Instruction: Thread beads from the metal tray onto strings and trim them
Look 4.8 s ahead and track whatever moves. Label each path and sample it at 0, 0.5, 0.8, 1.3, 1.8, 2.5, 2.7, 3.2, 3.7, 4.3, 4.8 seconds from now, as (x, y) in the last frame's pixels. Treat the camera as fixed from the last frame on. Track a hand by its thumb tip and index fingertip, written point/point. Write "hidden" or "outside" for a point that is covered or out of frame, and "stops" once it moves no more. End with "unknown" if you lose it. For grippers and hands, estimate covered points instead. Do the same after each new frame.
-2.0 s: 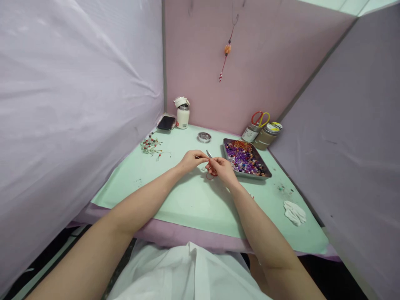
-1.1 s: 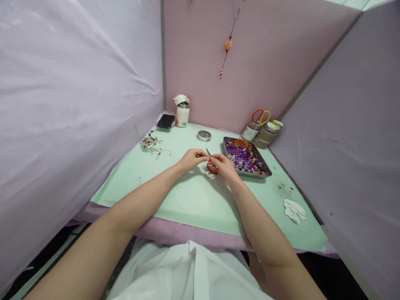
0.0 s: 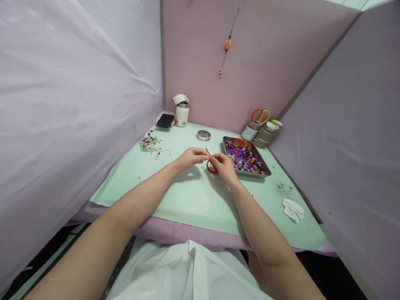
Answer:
thin red beaded string: (208, 159) (205, 159) (206, 159) (203, 162) (199, 165) (199, 165) (201, 164) (202, 163) (204, 163) (207, 165) (213, 165)
left hand: (209, 158)/(210, 158) (208, 156)/(208, 156) (209, 156)/(208, 156) (208, 157)/(207, 159) (207, 155)/(204, 158) (204, 154)/(203, 155) (204, 153)/(203, 154) (205, 153)/(204, 154) (208, 156)/(208, 156) (212, 160)/(212, 160) (213, 164)/(212, 165)
right hand: (211, 157)/(211, 159) (210, 159)/(210, 161) (212, 159)/(211, 159) (206, 164)/(198, 164) (193, 173)/(191, 175) (200, 171)/(201, 176) (207, 162)/(208, 168) (209, 162)/(211, 167) (208, 158)/(212, 158) (214, 154)/(215, 156) (245, 145)/(244, 146)

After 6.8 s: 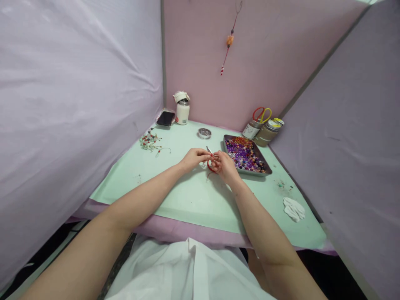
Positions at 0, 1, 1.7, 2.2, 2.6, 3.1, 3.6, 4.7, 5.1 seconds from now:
right hand: (216, 151)/(216, 154) (213, 156)/(215, 155) (213, 154)/(214, 156) (212, 155)/(212, 157) (209, 158)/(209, 160) (211, 155)/(209, 155) (208, 161)/(209, 162) (234, 146)/(234, 149) (222, 152)/(223, 152)

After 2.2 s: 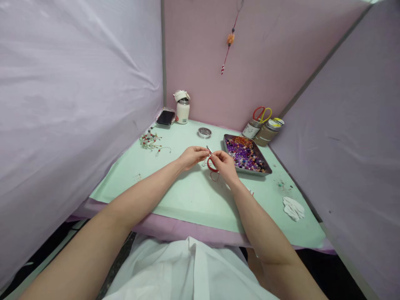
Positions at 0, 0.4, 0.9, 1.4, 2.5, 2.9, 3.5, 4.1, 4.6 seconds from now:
right hand: (212, 155)/(212, 157) (209, 157)/(210, 159) (212, 155)/(209, 155) (208, 160)/(209, 161) (234, 145)/(234, 148) (222, 152)/(223, 151) (207, 162)/(209, 166) (211, 157)/(210, 159) (215, 156)/(214, 158)

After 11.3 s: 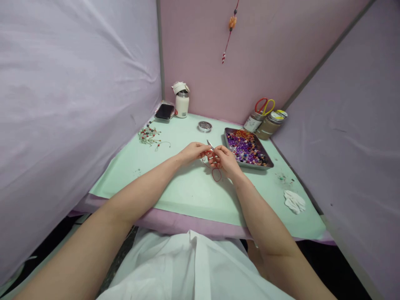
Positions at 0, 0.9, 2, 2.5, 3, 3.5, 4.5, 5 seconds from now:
right hand: (213, 150)/(215, 152) (211, 154)/(212, 154) (212, 150)/(210, 154) (212, 152)/(211, 155) (212, 152)/(209, 156) (215, 148)/(214, 151) (218, 149)/(217, 147) (207, 156)/(202, 157)

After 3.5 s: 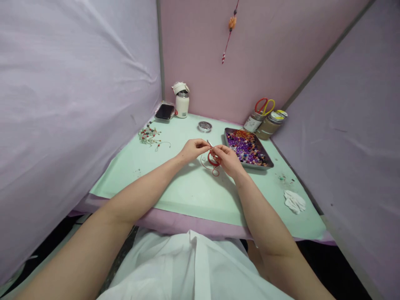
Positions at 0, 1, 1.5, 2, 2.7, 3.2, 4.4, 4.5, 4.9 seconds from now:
thin red beaded string: (209, 155) (210, 153) (204, 155) (204, 162) (206, 155) (206, 154) (211, 156) (211, 156) (215, 157)
right hand: (215, 148)/(214, 151) (218, 149)/(217, 147) (207, 156)/(202, 157) (206, 161)/(203, 161) (210, 153)/(210, 160) (209, 154)/(207, 158) (212, 150)/(211, 146) (213, 150)/(213, 147) (232, 139)/(233, 141)

